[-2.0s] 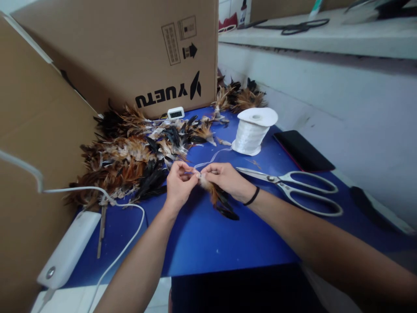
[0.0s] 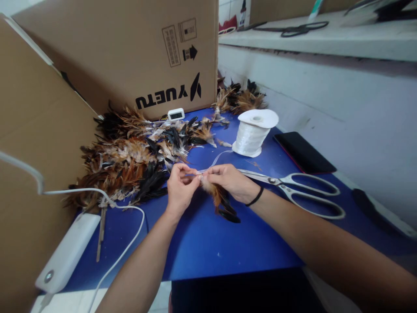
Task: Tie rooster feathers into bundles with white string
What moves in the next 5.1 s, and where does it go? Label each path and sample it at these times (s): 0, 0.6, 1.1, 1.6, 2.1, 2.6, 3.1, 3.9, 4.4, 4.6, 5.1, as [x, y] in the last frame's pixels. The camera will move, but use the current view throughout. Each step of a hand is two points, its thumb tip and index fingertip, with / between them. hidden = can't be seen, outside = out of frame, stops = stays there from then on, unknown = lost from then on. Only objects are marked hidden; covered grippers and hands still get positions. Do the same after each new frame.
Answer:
brown feather bundle: [212, 190] [213, 188] [212, 186] [207, 186] [201, 186] [197, 183] [195, 183] [189, 177] [194, 180] stops
white-handled scissors: [285, 184] [285, 184] [285, 184] [285, 184] [285, 184] [285, 184] [284, 189] [229, 205] [224, 199] stops
left hand: [201, 177]/[188, 171] [200, 175]/[188, 171] [196, 174]/[185, 172] [197, 173]/[190, 167] [202, 175]/[200, 175] [198, 172]/[197, 169] [193, 170]/[194, 168] [190, 171]/[190, 169] [194, 173]/[195, 174] stops

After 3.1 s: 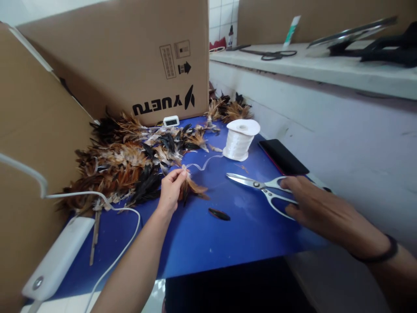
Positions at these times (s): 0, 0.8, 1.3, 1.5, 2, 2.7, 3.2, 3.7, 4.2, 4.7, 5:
brown feather bundle: [189, 184] [183, 179] [188, 181] [189, 182] [189, 182] [187, 180] [183, 179] [184, 169] [185, 158] [180, 156] [173, 156]
white-handled scissors: [266, 188] [218, 201] [215, 196] [215, 195] [216, 197] [223, 182] [227, 174] [230, 173] stops
left hand: [188, 172]/[188, 171] [184, 173]/[185, 172] [189, 175]/[189, 176] [190, 175]/[190, 177] [189, 176]/[190, 177] [186, 171]/[186, 173] [177, 171]/[173, 172] [175, 169]/[172, 172] [180, 171]/[174, 171] [181, 170]/[173, 171] [177, 168]/[169, 166]
right hand: [288, 205]/[281, 190] [226, 209]/[215, 202] [217, 199]/[210, 199] [214, 198]/[213, 200] [213, 199]/[218, 203] [223, 193]/[223, 190] [229, 180]/[230, 167] [234, 179]/[234, 167] [236, 180]/[237, 171] [235, 174]/[236, 170] [222, 206]/[223, 199]

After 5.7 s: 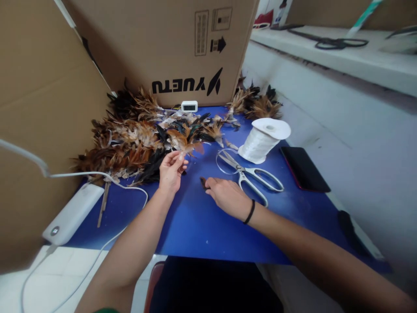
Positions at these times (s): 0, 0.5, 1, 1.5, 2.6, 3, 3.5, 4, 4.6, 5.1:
brown feather bundle: [184, 142] [185, 141] [184, 142] [183, 142] [185, 148] [191, 149] [188, 146] [196, 136] [213, 133] [216, 133]
dark oval feather: [205, 183] [208, 180] [212, 179] [216, 177] [207, 188] [202, 197] [204, 202] [203, 205] stops
small reddish-brown feather: [204, 185] [207, 182] [212, 185] [215, 180] [207, 187] [202, 195] [203, 200] [203, 203] stops
left hand: [185, 157]/[180, 154] [185, 157]/[180, 153] [185, 157]/[179, 153] [185, 156]/[180, 153] [185, 159]/[181, 155] [185, 159]/[181, 158] [190, 162]/[187, 159] [212, 144]/[206, 148] [225, 140]/[217, 148] [221, 142]/[217, 145]
right hand: [208, 190]/[207, 189] [212, 186]/[206, 179] [212, 184]/[213, 187] [216, 173]/[219, 178] [209, 177]/[207, 180] [201, 188]/[200, 190] [202, 196]/[200, 197] [203, 198]/[199, 199] stops

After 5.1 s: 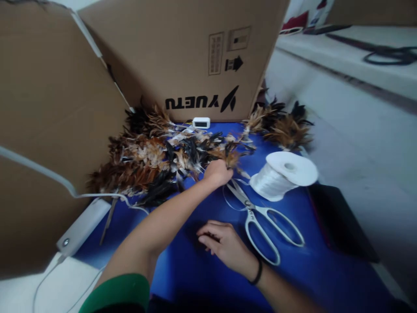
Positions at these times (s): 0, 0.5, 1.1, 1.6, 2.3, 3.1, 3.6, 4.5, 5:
brown feather bundle: [225, 158] [151, 146] hidden hidden hidden hidden hidden hidden hidden
long black feather: [180, 183] [180, 183] [180, 183] [180, 183] [167, 150] [149, 223] [152, 221] stops
broad bunch of black feathers: [158, 191] [158, 191] [158, 191] [158, 191] [158, 191] [158, 191] [155, 187] [147, 180] [170, 139]
left hand: [229, 170]/[225, 171] [154, 160]/[151, 163] unknown

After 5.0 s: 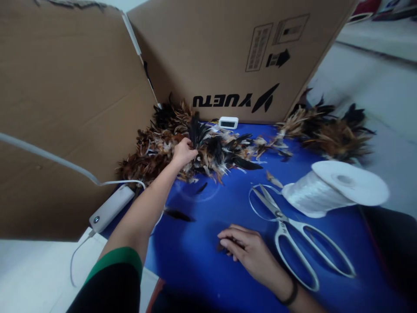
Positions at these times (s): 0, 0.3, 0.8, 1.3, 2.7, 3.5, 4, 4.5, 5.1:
slim bunch of black feathers: [246, 163] [246, 163] [246, 163] [246, 163] [246, 163] [246, 163] [246, 163] [221, 157] [213, 159]
left hand: [194, 152]/[191, 145] [195, 153]/[192, 149] [201, 167]/[194, 165] [186, 154]/[186, 159] [172, 178]/[173, 177] [230, 189]/[231, 192] [228, 195]/[236, 195] [228, 196]/[235, 197] [220, 178]/[219, 184]
right hand: [221, 238]/[217, 242] [222, 238]/[217, 242] [221, 240]/[217, 243] [222, 240]/[217, 243] [203, 190]/[201, 189] [273, 152]/[272, 148] [255, 145]/[253, 146] [224, 167]/[225, 170] [220, 178]/[223, 180]

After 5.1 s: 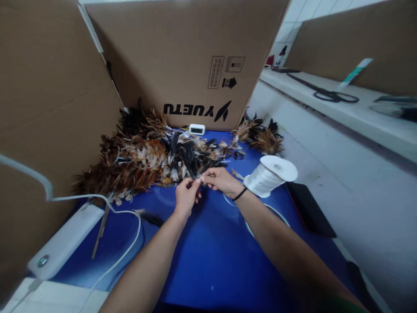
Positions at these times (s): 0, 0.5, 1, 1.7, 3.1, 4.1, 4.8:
slim bunch of black feathers: [191, 163] [196, 161] [197, 160] [210, 158] [210, 158] [215, 165] [213, 166]

